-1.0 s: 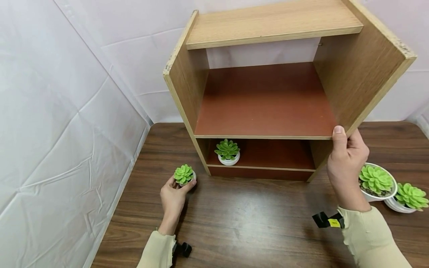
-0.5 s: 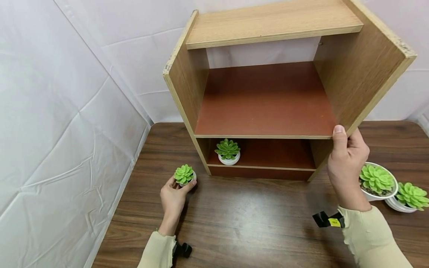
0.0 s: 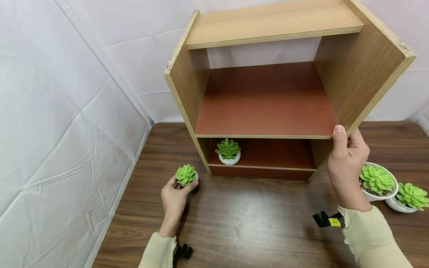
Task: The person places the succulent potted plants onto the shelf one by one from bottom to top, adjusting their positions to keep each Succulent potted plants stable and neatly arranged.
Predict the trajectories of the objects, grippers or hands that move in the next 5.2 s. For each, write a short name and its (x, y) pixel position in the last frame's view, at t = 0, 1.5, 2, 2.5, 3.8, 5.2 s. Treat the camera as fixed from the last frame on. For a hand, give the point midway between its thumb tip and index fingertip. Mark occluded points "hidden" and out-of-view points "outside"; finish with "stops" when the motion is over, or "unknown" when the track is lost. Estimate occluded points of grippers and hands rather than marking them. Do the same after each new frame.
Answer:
small succulent in ribbed white pot: (187, 176) (189, 176) (190, 176) (192, 176) (198, 177) (205, 178)
left hand: (193, 174) (195, 174) (196, 174) (198, 174) (204, 175) (212, 176)

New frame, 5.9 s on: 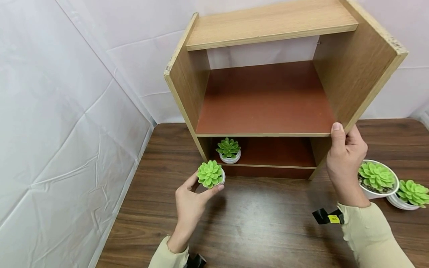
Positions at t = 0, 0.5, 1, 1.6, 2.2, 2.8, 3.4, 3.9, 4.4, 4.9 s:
small succulent in ribbed white pot: (211, 175) (213, 175) (217, 173) (222, 172) (231, 169) (243, 171) (254, 171) (262, 170) (269, 169) (272, 162)
left hand: (216, 174) (219, 173) (222, 172) (227, 170) (235, 167) (247, 170) (257, 170) (265, 170) (271, 169) (276, 162)

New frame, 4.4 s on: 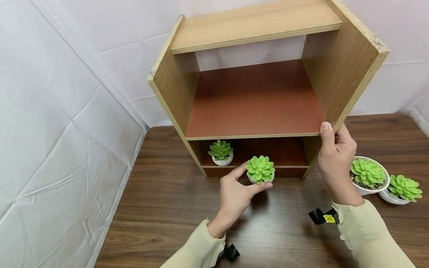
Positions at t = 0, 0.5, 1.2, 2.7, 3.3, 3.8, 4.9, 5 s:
small succulent in ribbed white pot: (261, 170) (265, 163) (271, 155) stops
left hand: (264, 170) (268, 162) (273, 155) (271, 153) (271, 152) (273, 153) (265, 157) (266, 157)

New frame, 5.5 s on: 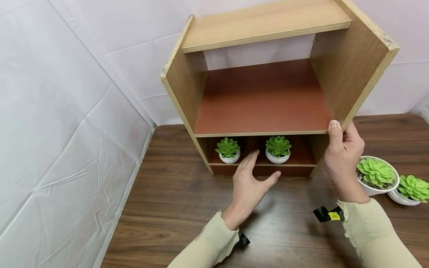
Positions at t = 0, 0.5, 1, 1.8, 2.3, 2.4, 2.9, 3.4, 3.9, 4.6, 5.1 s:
left hand: (268, 160) (264, 163) (250, 166) (225, 168) (201, 153) (199, 151) (191, 132) (194, 112) (198, 111) (201, 117) (201, 119)

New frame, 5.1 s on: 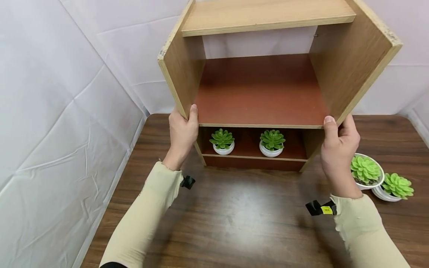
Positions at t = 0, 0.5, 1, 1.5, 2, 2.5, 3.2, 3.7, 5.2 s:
succulent in tall white pot with pebbles: (365, 172) (365, 172) (365, 172) (365, 172) (365, 172) (365, 172) (356, 169) (355, 170) (353, 172)
right hand: (325, 112) (327, 110) (334, 125) (347, 149) (362, 164) (370, 178) (360, 179) (357, 178) (351, 174)

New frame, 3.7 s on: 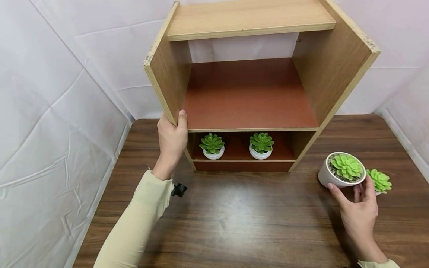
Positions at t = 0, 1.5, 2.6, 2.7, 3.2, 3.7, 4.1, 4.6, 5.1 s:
succulent in tall white pot with pebbles: (343, 170) (342, 173) (337, 178) (337, 178) (334, 178) (334, 178) (335, 180) (333, 183) (336, 186)
right hand: (342, 175) (336, 172) (329, 172) (329, 171) (329, 171) (330, 171) (330, 171) (330, 173) (333, 176)

